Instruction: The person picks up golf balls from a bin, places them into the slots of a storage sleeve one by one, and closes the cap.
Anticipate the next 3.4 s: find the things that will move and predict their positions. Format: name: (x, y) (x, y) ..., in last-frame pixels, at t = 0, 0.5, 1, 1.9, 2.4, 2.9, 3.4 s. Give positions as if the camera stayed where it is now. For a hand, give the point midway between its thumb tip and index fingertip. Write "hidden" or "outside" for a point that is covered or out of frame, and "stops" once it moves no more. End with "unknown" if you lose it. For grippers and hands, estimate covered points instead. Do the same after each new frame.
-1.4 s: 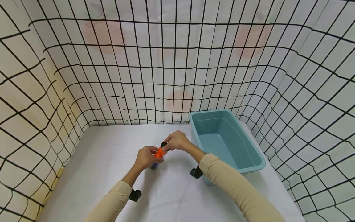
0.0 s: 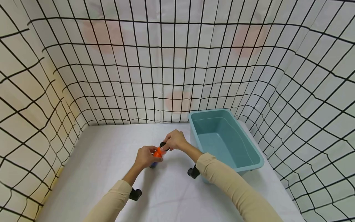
golf ball sleeve with black cap and colored balls: (158, 155) (160, 154) (160, 154) (158, 154) (158, 155) (151, 147) (147, 141)
left hand: (163, 155) (164, 154) (164, 154) (163, 154) (162, 155) (154, 147) (150, 140)
right hand: (165, 146) (167, 145) (167, 146) (165, 146) (169, 141) (188, 128) (204, 128)

